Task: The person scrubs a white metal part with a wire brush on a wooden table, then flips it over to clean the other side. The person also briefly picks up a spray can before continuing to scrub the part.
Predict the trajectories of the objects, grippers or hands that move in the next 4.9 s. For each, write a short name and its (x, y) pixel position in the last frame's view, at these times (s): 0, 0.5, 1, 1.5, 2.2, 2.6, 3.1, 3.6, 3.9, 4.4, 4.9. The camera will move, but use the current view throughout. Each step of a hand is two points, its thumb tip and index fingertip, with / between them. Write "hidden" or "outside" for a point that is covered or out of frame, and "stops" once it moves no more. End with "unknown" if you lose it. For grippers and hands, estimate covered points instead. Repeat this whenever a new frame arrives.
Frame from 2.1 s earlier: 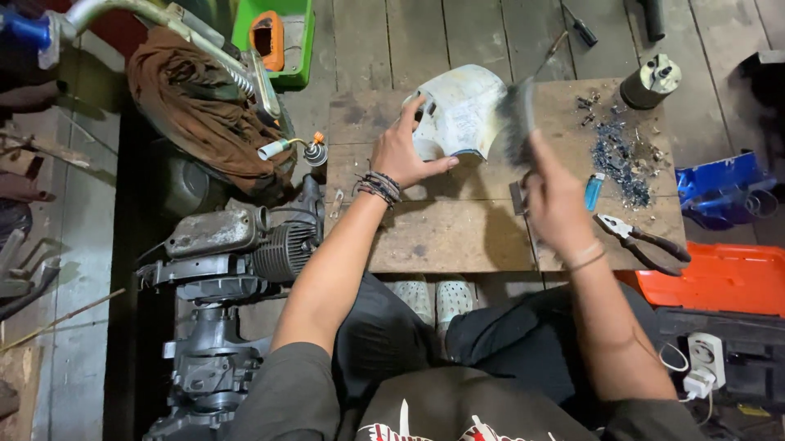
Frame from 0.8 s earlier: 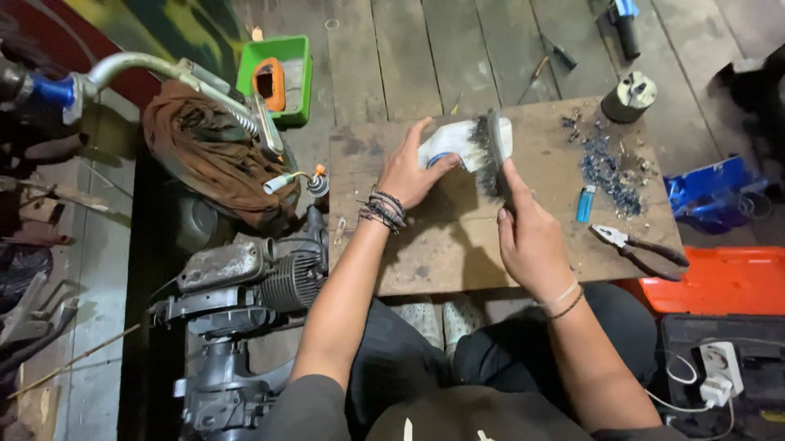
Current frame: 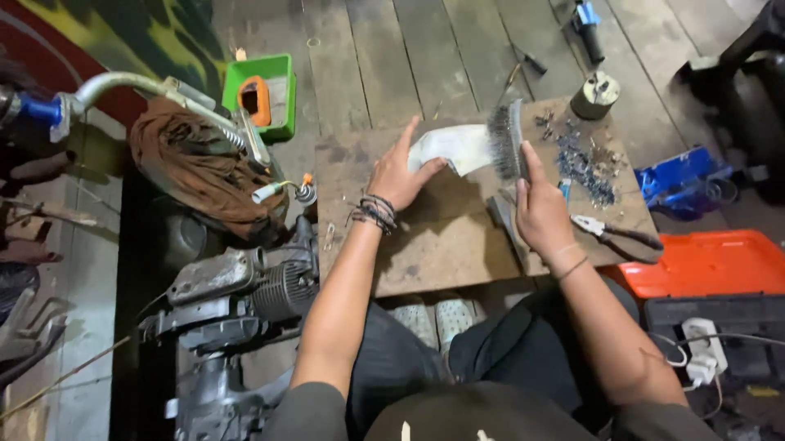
white curved metal part: (454, 147) (449, 137) (454, 143) (445, 141) (436, 131) (432, 130) (429, 144) (438, 142) (432, 144) (442, 138) (447, 149)
wire brush: (510, 143) (495, 117) (494, 110) (484, 109) (494, 110) (508, 107) (468, 138) (485, 121) (469, 140) (508, 118) (499, 123)
left hand: (448, 160)/(417, 114) (443, 151)/(418, 114) (464, 153)/(425, 108) (446, 153)/(407, 109) (424, 146)/(393, 112) (415, 145)/(389, 112) (425, 154)/(397, 113) (430, 157)/(401, 115) (429, 155)/(400, 115) (428, 156)/(401, 118) (440, 167)/(411, 122)
right hand: (521, 186)/(523, 143) (510, 164)/(503, 117) (502, 154)/(495, 111) (505, 159)/(494, 114) (506, 158)/(499, 108) (520, 153)/(516, 108) (514, 162)/(506, 114) (506, 170)/(498, 121) (504, 176)/(496, 130) (506, 176)/(495, 132) (518, 167)/(510, 119)

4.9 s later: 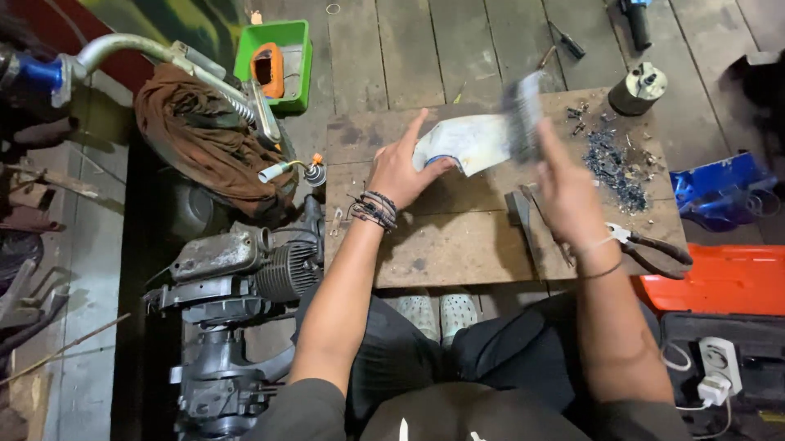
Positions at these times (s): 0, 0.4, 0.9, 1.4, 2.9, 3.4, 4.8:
white curved metal part: (464, 142) (471, 143) (468, 146) (474, 151) (480, 179) (474, 171) (471, 163)
wire brush: (525, 119) (551, 116) (529, 123) (568, 118) (553, 143) (487, 175) (556, 130)
left hand: (454, 162)/(426, 109) (459, 166)/(430, 108) (462, 168)/(431, 110) (465, 175)/(432, 111) (476, 213)/(448, 118) (471, 204)/(439, 109) (463, 192)/(431, 110)
right hand: (540, 170)/(538, 116) (553, 167)/(560, 113) (571, 159)/(578, 108) (571, 162)/(580, 118) (563, 190)/(554, 150) (522, 218)/(500, 178) (556, 179)/(559, 130)

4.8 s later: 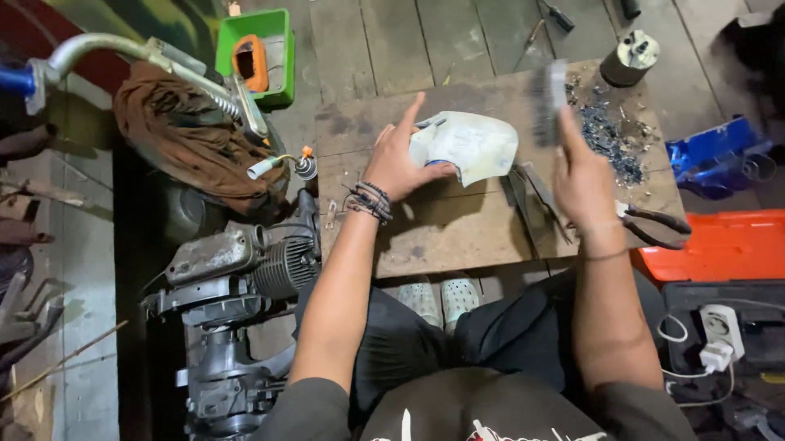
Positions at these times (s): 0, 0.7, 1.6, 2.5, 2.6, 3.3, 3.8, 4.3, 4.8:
white curved metal part: (466, 145) (466, 129) (441, 116) (447, 107) (445, 111) (437, 117) (453, 113) (449, 123) (456, 122)
wire brush: (552, 105) (549, 95) (495, 104) (544, 83) (525, 101) (484, 127) (560, 84) (502, 108) (534, 96)
left hand: (459, 175)/(423, 92) (456, 152)/(412, 95) (433, 132)/(392, 85) (422, 129)/(393, 86) (420, 131)/(393, 88) (429, 136)/(397, 90) (437, 135)/(399, 87) (443, 142)/(407, 88) (444, 145)/(410, 91)
right hand: (555, 156)/(555, 105) (560, 160)/(563, 105) (521, 156)/(509, 110) (558, 140)/(559, 88) (543, 162)/(538, 111) (515, 179)/(505, 126) (573, 147)/(573, 90) (557, 153)/(549, 101) (555, 161)/(547, 103)

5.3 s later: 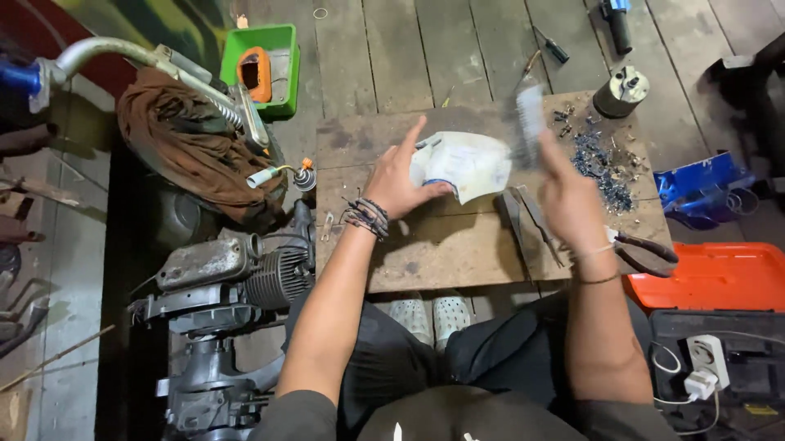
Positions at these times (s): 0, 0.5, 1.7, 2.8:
wire brush: (530, 127) (503, 164) (503, 155) (548, 127)
right hand: (550, 184)/(539, 134) (535, 205)/(516, 162) (535, 200)/(514, 156) (563, 178)/(563, 127)

